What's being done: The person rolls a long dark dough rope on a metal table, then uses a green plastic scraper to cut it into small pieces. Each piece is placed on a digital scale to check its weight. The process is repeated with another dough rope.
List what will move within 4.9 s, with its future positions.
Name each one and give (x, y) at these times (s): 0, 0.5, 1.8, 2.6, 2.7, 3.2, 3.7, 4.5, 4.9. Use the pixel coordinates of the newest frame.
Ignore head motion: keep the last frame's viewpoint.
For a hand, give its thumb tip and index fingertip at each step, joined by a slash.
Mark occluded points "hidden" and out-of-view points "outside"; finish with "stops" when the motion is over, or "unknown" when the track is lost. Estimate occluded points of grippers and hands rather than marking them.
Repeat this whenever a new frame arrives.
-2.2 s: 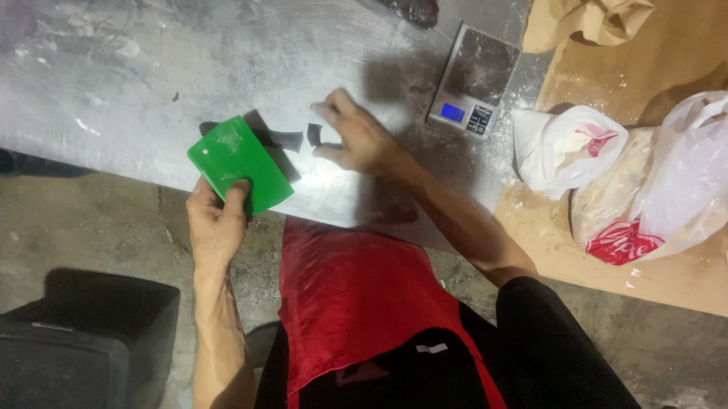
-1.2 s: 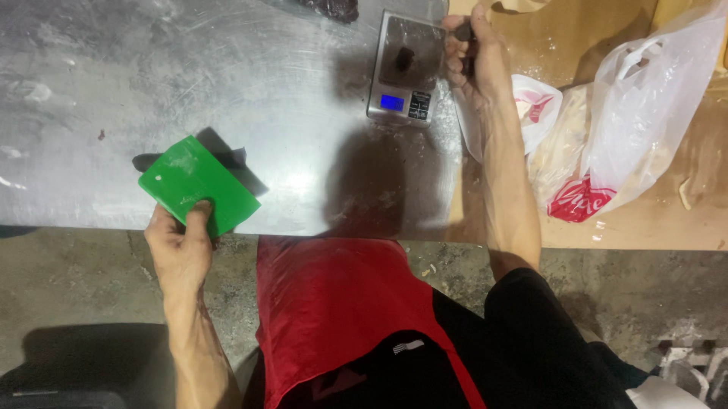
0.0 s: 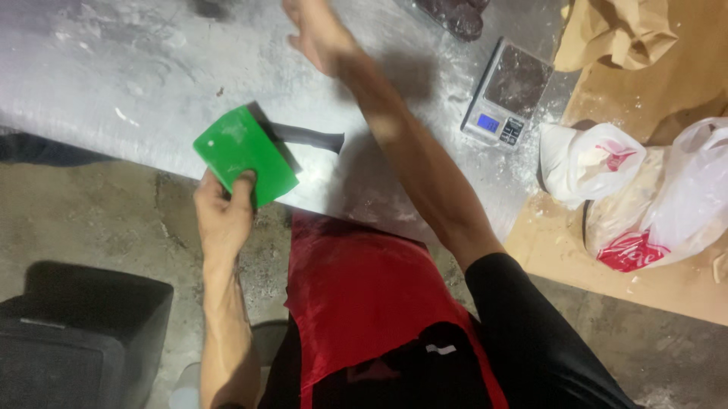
green plastic scraper: (245, 156) (231, 118) (422, 158) (393, 147) (388, 152) (361, 155) (364, 161) (422, 161) (426, 155)
short dark dough rope: (293, 135) (296, 135) (392, 158) (412, 166) (412, 166) (412, 166) (412, 166) (397, 162) (391, 160)
left hand: (243, 176)/(249, 171) (218, 130)/(221, 102) (417, 185)/(404, 171) (386, 162)/(382, 150) (383, 166)/(380, 152) (354, 174)/(357, 159) (358, 180)/(358, 167) (420, 189)/(408, 181) (421, 183)/(412, 172)
right hand: (281, 61)/(278, 18) (328, 159)/(323, 132) (421, 184)/(432, 158) (503, 98)/(509, 70) (520, 88)/(521, 57) (523, 67)/(530, 58) (499, 81)/(512, 65) (427, 187)/(428, 171) (428, 182)/(428, 173)

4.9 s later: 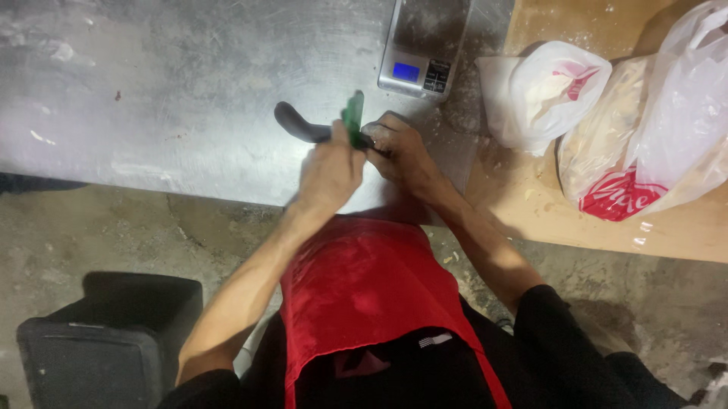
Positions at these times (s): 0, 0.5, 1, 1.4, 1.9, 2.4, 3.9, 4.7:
green plastic scraper: (354, 118) (324, 127) (336, 117) (293, 121) (272, 131) (272, 140) (303, 122) (278, 124)
small dark dough piece: hidden (389, 132) (354, 139) (424, 24) (427, 22) (427, 22) hidden hidden
small dark dough piece: hidden hidden hidden hidden hidden hidden (349, 121) (439, 19)
left hand: (351, 150)/(345, 140) (326, 160)/(317, 151) (342, 155)/(331, 144) (293, 142)/(286, 135) (269, 150)/(266, 139) (269, 161)/(268, 153) (308, 157)/(293, 146) (275, 143)/(275, 136)
right hand: (368, 148)/(364, 138) (365, 135)/(365, 118) (342, 143)/(342, 129) (425, 37)/(426, 0) outside outside (348, 133)/(347, 113) (455, 2)/outside

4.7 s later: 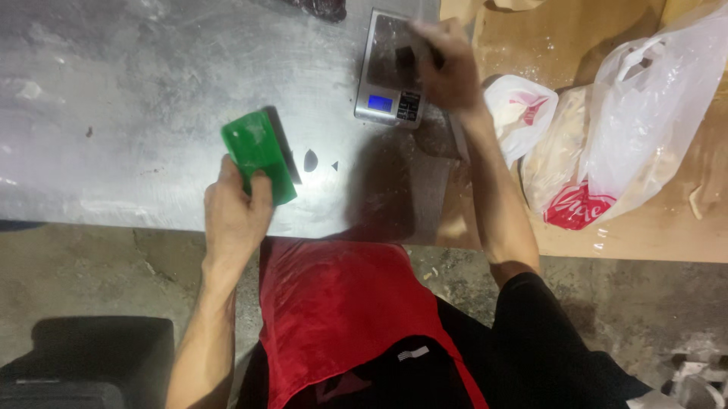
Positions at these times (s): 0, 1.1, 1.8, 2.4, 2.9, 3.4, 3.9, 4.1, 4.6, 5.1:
green plastic scraper: (258, 156) (221, 173) (227, 173) (280, 149) (247, 142) (274, 143) (228, 149) (248, 161) (238, 174) (244, 169)
short dark dough rope: (296, 161) (296, 161) (296, 161) (270, 152) stops
small dark dough piece: hidden hidden hidden hidden (328, 128) (359, 102) (393, 75) (392, 54) (392, 54) (397, 50)
left hand: (256, 174)/(255, 167) (217, 187)/(221, 170) (226, 200)/(223, 185) (280, 183)/(264, 167) (240, 171)/(234, 166) (264, 178)/(257, 160) (223, 163)/(230, 151) (239, 174)/(246, 168) (230, 189)/(236, 176) (237, 180)/(245, 169)
right hand: (419, 43)/(412, 20) (411, 69)/(423, 36) (264, 150)/(265, 110) (288, 177)/(289, 155) (321, 138)/(313, 122) (280, 170)/(285, 152) (372, 87)/(381, 68) (407, 49)/(419, 23) (442, 11)/(429, 24) (408, 47)/(416, 20)

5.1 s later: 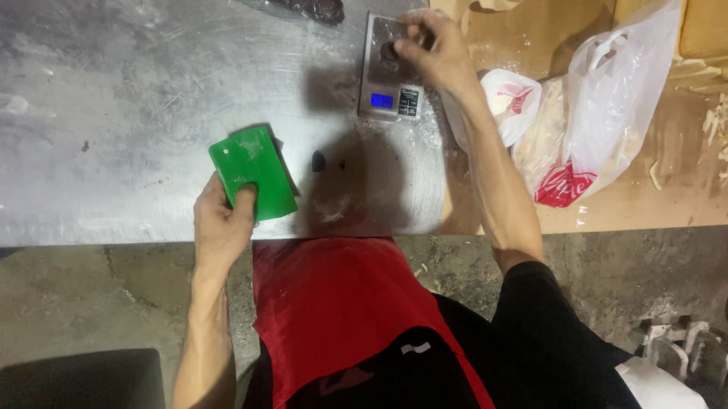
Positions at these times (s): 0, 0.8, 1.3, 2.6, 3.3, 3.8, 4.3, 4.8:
green plastic scraper: (253, 173) (261, 179) (262, 176) (261, 176) (222, 178) (186, 183) (241, 170) (318, 157)
short dark dough rope: (273, 150) (273, 150) (273, 150) (273, 150) (273, 150) (273, 150) (332, 155) (334, 168)
small dark dough piece: (389, 51) (406, 38) (405, 39) (387, 58) (397, 58) (48, 55) hidden hidden
left hand: (247, 184)/(252, 174) (257, 193)/(261, 180) (257, 186)/(262, 177) (257, 190)/(262, 180) (220, 191)/(225, 181) (183, 199)/(189, 187) (237, 185)/(241, 168) (317, 189)/(309, 184)

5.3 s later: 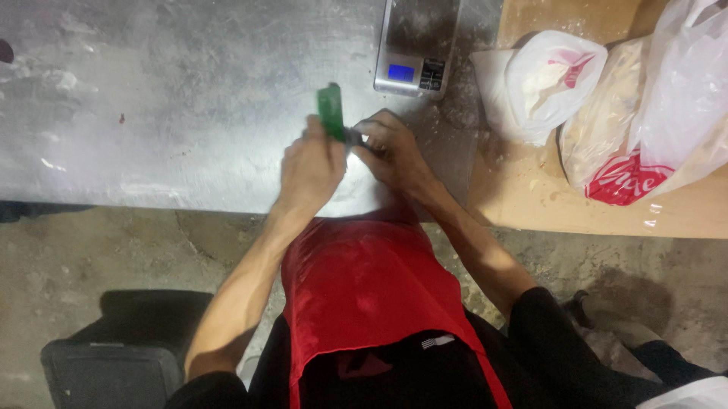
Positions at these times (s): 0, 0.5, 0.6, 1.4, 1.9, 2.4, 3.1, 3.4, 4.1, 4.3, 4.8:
green plastic scraper: (331, 112) (269, 137) (262, 141) (261, 158) (305, 152) (346, 126) (277, 136) (271, 144) (274, 157) (287, 149) (348, 124)
short dark dough rope: (362, 137) (414, 18) (414, 18) (382, 86) (364, 124) (362, 141) (426, 25) (425, 25) (425, 23) (413, 42) (367, 138)
left hand: (331, 143)/(321, 129) (262, 150)/(263, 144) (256, 152)/(258, 146) (257, 172)/(258, 167) (302, 177)/(301, 168) (346, 160)/(338, 149) (270, 147)/(273, 139) (264, 159)/(271, 150) (268, 170)/(273, 160) (286, 172)/(289, 161) (349, 157)/(341, 148)
right hand: (360, 145)/(358, 133) (428, 30)/outside (446, 16)/outside (409, 6)/outside (363, 133)/(358, 120) (358, 151)/(353, 130) (451, 30)/outside (472, 1)/outside (409, 23)/outside (400, 61)/(400, 43) (365, 152)/(362, 127)

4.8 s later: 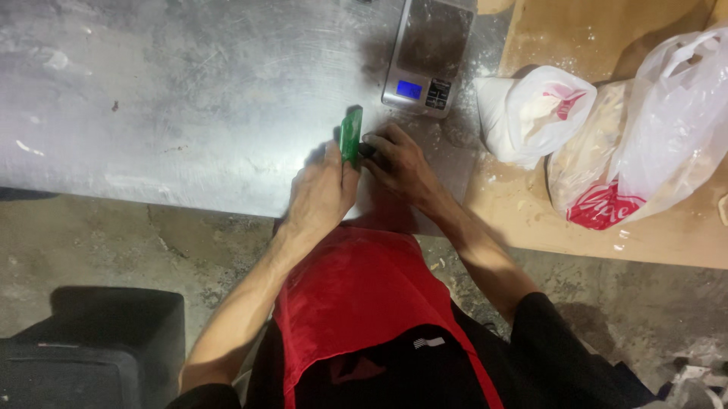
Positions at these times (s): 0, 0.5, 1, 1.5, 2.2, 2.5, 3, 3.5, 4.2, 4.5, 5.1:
green plastic scraper: (351, 134) (311, 139) (271, 147) (240, 154) (190, 135) (154, 102) (192, 78) (166, 99) outside outside outside
short dark dough rope: (367, 149) (393, 132) (427, 31) (431, 33) (353, 28) outside stops
dark dough scraps: (348, 151) (348, 151) (348, 151) (348, 151) (348, 151) (348, 151) (351, 128) outside hidden hidden hidden
left hand: (349, 166)/(342, 157) (307, 152)/(309, 133) (266, 159)/(272, 148) (234, 167)/(241, 158) (187, 146)/(194, 139) (146, 121)/(144, 93) (177, 88)/(182, 79) (154, 112)/(158, 106) outside outside outside
right hand: (365, 162)/(364, 138) (386, 141)/(388, 119) (458, 28)/outside (434, 7)/outside (350, 14)/(344, 11) (300, 26)/outside (356, 137)/(365, 134) outside outside (302, 14)/outside outside

